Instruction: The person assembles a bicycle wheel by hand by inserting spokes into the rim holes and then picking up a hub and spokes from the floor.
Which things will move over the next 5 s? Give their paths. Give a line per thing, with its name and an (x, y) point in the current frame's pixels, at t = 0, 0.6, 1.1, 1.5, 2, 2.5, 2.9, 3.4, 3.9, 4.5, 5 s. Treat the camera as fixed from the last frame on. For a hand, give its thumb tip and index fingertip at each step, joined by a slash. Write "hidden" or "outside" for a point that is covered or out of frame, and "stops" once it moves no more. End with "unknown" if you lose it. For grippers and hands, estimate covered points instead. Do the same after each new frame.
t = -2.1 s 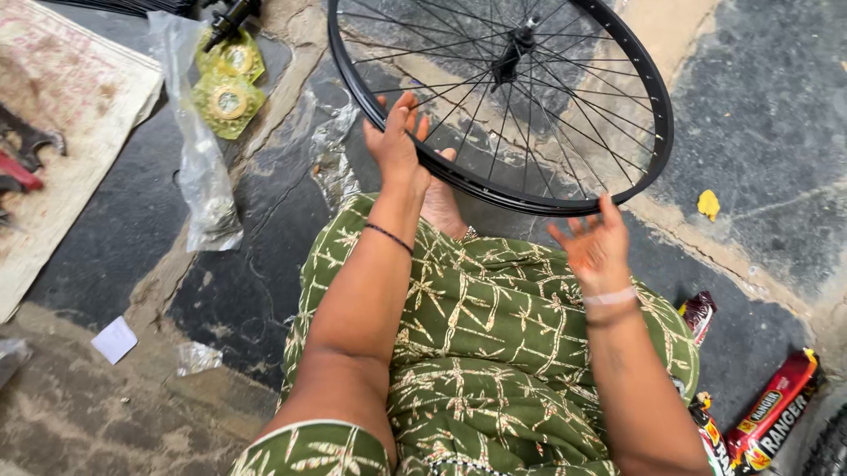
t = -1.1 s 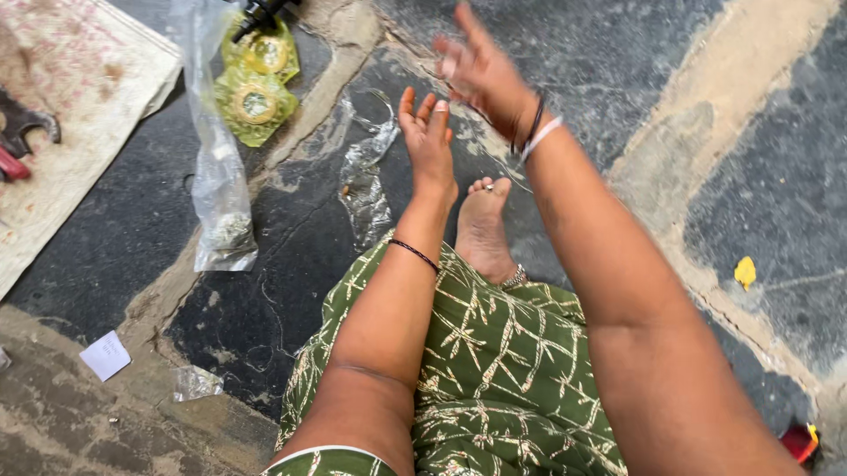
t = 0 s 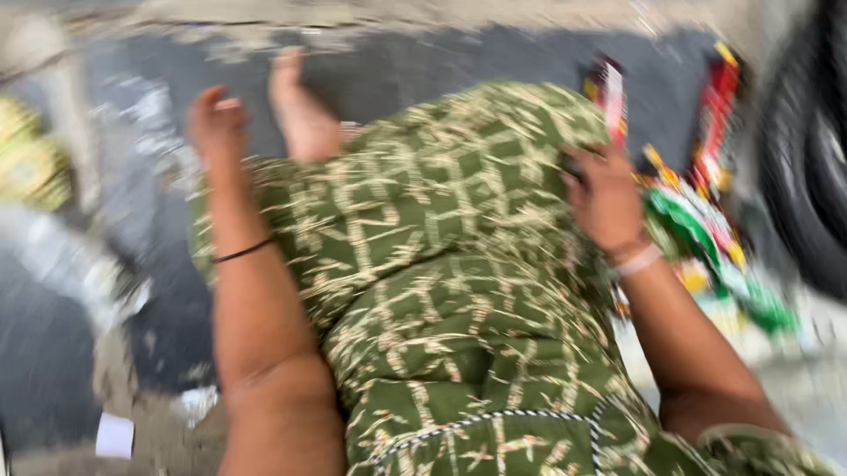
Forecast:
small round metal tool: (573, 169) (292, 202) (114, 297) (130, 343) (220, 266) (452, 272) (638, 170) (619, 139) (619, 139) hidden hidden
red Ranger inner tube packet: (607, 99) (607, 99) (607, 99) (607, 99) (607, 99) (607, 99) (607, 99) (643, 122) (699, 136) hidden hidden
left hand: (232, 95)/(219, 81) (253, 191)/(291, 152) (116, 289)/(108, 282) (124, 336)/(112, 335) (215, 273)/(202, 244) (448, 279)/(419, 204) (391, 234)/(382, 191) (357, 223)/(347, 191) (258, 224)/(244, 187) (58, 236)/(53, 216) (10, 89)/outside
right hand: (570, 185)/(573, 153) (326, 232)/(272, 171) (341, 252)/(289, 207) (385, 248)/(346, 206) (358, 280)/(311, 236) (467, 290)/(461, 237) (628, 167)/(650, 158) (573, 184)/(617, 156) (645, 169)/(712, 144) (263, 250)/(202, 212) (251, 262)/(223, 239)

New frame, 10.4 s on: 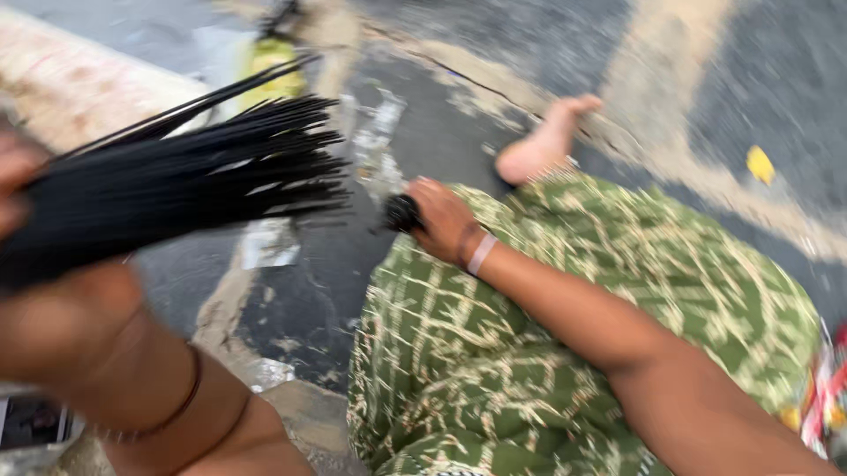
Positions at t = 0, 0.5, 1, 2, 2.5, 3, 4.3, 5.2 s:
black wheel hub: (402, 213) hidden hidden (533, 137) (533, 137) (533, 137) (542, 66) (561, 95)
large bundle of black spokes: hidden (416, 112) (454, 104) (632, 123) (635, 161) (641, 162) (677, 170) (677, 170)
small bunch of black spokes: hidden hidden hidden hidden hidden hidden (747, 92) (677, 133)
right hand: (413, 226)/(406, 189) (536, 146)/(532, 132) (549, 152)/(549, 136) (641, 153)/(652, 132) (640, 186)/(657, 171) (643, 170)/(663, 166) (747, 83)/(756, 77) (715, 87)/(731, 80)

